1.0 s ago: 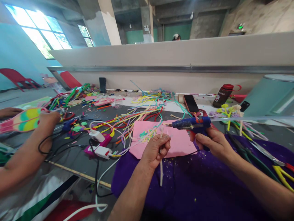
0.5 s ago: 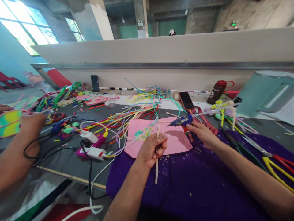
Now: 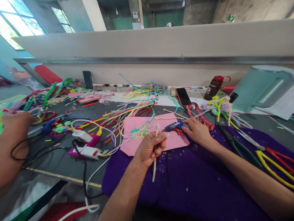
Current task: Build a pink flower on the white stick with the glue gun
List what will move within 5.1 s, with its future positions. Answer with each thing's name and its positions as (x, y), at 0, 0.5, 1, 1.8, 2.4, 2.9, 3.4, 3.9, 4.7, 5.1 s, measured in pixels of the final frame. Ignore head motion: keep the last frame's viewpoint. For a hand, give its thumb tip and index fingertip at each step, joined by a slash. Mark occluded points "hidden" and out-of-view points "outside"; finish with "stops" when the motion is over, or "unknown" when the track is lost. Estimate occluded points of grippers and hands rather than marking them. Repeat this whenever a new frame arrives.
white stick with pink flower: (156, 155) (161, 156) (167, 153) (177, 144) (177, 144) (177, 144) (177, 145) (177, 145) (162, 146) (171, 158)
left hand: (165, 136)/(164, 141) (173, 142)/(173, 147) (177, 144)/(181, 152) (178, 147)/(177, 157) (176, 147)/(174, 157) (177, 147)/(177, 154) (177, 147)/(178, 154) (178, 148)/(180, 152) (167, 136)/(174, 135) (173, 140)/(177, 138)
right hand: (183, 127)/(183, 123) (180, 145)/(175, 143) (188, 134)/(188, 136) (188, 139)/(187, 141) (192, 132)/(192, 134) (186, 142)/(183, 142) (185, 142)/(183, 144) (185, 143)/(182, 144) (180, 133)/(180, 138) (170, 151)/(168, 156)

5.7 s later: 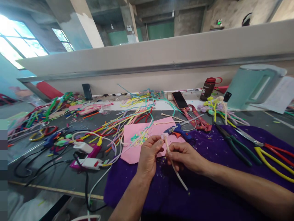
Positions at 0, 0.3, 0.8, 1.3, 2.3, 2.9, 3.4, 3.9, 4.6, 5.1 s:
left hand: (163, 142)/(163, 139) (168, 144)/(169, 143) (171, 146)/(172, 145) (169, 145)/(169, 145) (167, 143)/(166, 142) (167, 143)/(166, 143) (168, 143)/(166, 143) (164, 141)/(165, 141) (171, 145)/(170, 144) (170, 144)/(170, 145)
right hand: (168, 155)/(169, 161) (169, 152)/(170, 159) (171, 149)/(171, 154) (170, 150)/(170, 155) (170, 150)/(171, 155) (169, 151)/(172, 156) (169, 151)/(173, 158) (169, 153)/(173, 159) (170, 147)/(171, 153) (169, 153)/(173, 158)

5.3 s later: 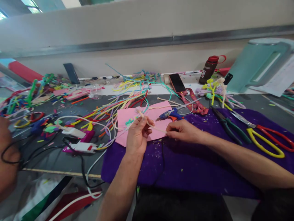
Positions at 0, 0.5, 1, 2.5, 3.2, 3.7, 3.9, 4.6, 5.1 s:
white stick with pink flower: (151, 126) (146, 134) (144, 136) (147, 136) (137, 133) (138, 135) (135, 136) (133, 136) (138, 137)
left hand: (147, 118)/(148, 119) (145, 118)/(146, 118) (143, 118)/(145, 118) (147, 120)/(149, 119) (134, 117)/(136, 117) (135, 118)/(138, 117) (133, 118)/(135, 118) (130, 119)/(133, 118) (137, 119)/(139, 119)
right hand: (168, 135)/(169, 137) (192, 104)/(196, 111) (160, 146)/(162, 144) (183, 168)/(182, 168) (204, 108)/(201, 112) (160, 124)/(156, 124) (156, 125)/(154, 124) (149, 126)/(151, 125) (153, 121)/(151, 120)

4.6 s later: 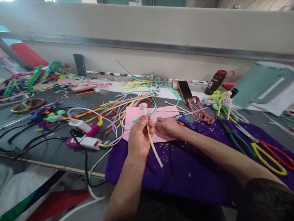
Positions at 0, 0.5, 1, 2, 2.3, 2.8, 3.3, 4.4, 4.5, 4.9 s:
white stick with pink flower: (149, 136) (154, 137) (169, 146) (172, 147) (174, 148) (173, 153) (175, 154) (174, 157) (173, 154) (170, 150)
small pink pipe-cleaner petal piece: hidden (164, 123) (180, 127) (179, 132) (180, 130) (180, 129) (181, 134) (183, 136) (182, 134) (176, 128)
left hand: (148, 118)/(150, 117) (154, 119)/(156, 119) (175, 128)/(174, 129) (178, 130)/(176, 134) (180, 130)/(179, 135) (180, 130)/(178, 133) (181, 131)/(179, 136) (182, 135)/(180, 139) (180, 133)/(178, 138) (176, 128)/(174, 135)
right hand: (157, 128)/(158, 127) (166, 124)/(163, 122) (182, 128)/(181, 128) (183, 134)/(180, 131) (184, 130)/(184, 131) (183, 132)/(180, 132) (182, 133)/(181, 135) (188, 136)/(185, 139) (188, 129)/(185, 134) (195, 118)/(192, 115)

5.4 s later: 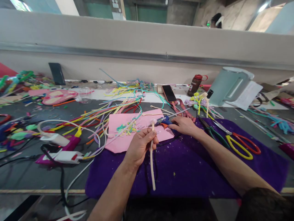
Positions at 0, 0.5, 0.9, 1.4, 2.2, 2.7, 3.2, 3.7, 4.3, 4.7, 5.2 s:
blue hot glue gun: (166, 122) (170, 112) (178, 104) (175, 107) (176, 117) (169, 123) stops
white stick with pink flower: (152, 155) (151, 154) (150, 154) (148, 152) (146, 152) (145, 149) stops
small pink pipe-cleaner petal piece: (157, 132) (156, 131) (156, 131) (153, 130) (149, 129) (147, 128) (147, 128) hidden hidden hidden hidden
left hand: (157, 133)/(156, 139) (156, 133)/(155, 140) (155, 132)/(154, 137) (150, 130)/(150, 136) (147, 129)/(148, 135) (145, 128)/(147, 133) (147, 128)/(148, 131) stops
right hand: (170, 126)/(171, 124) (174, 119)/(173, 118) (184, 106)/(179, 110) (184, 117)/(177, 111) (178, 130)/(171, 128) (172, 133)/(166, 134) (170, 134)/(169, 138) (169, 136)/(171, 142) (168, 135)/(170, 140) (168, 135)/(171, 141) (169, 135)/(173, 142)

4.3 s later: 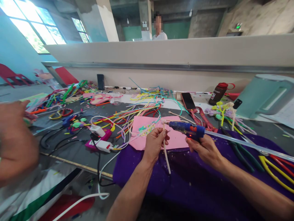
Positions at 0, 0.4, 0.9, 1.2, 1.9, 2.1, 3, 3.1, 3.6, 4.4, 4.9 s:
blue hot glue gun: (188, 130) (188, 130) (190, 129) (188, 130) (191, 127) (193, 119) (184, 128) stops
white stick with pink flower: (165, 148) (165, 148) (164, 148) (164, 148) (163, 148) (164, 149) (169, 155) (170, 155) (170, 158) (169, 155) (168, 155)
small pink pipe-cleaner petal piece: hidden hidden hidden hidden hidden hidden (178, 134) (179, 137) (180, 138) (187, 137) (185, 139)
left hand: (168, 131)/(168, 134) (169, 132)/(168, 134) (168, 131)/(167, 134) (168, 131)/(167, 135) (166, 131)/(166, 134) (167, 131)/(166, 135) (175, 135)/(174, 142) (176, 136)/(175, 143) (178, 138)/(177, 145) (181, 144)/(181, 149) (181, 145)/(182, 151)
right hand: (187, 140)/(188, 145) (187, 140)/(189, 146) (188, 140)/(192, 148) (186, 140)/(190, 147) (190, 136)/(191, 145) (195, 125)/(190, 132) (185, 137)/(183, 135) (184, 141)/(181, 135) (184, 141)/(181, 140) (193, 136)/(190, 137) (191, 139)/(187, 141)

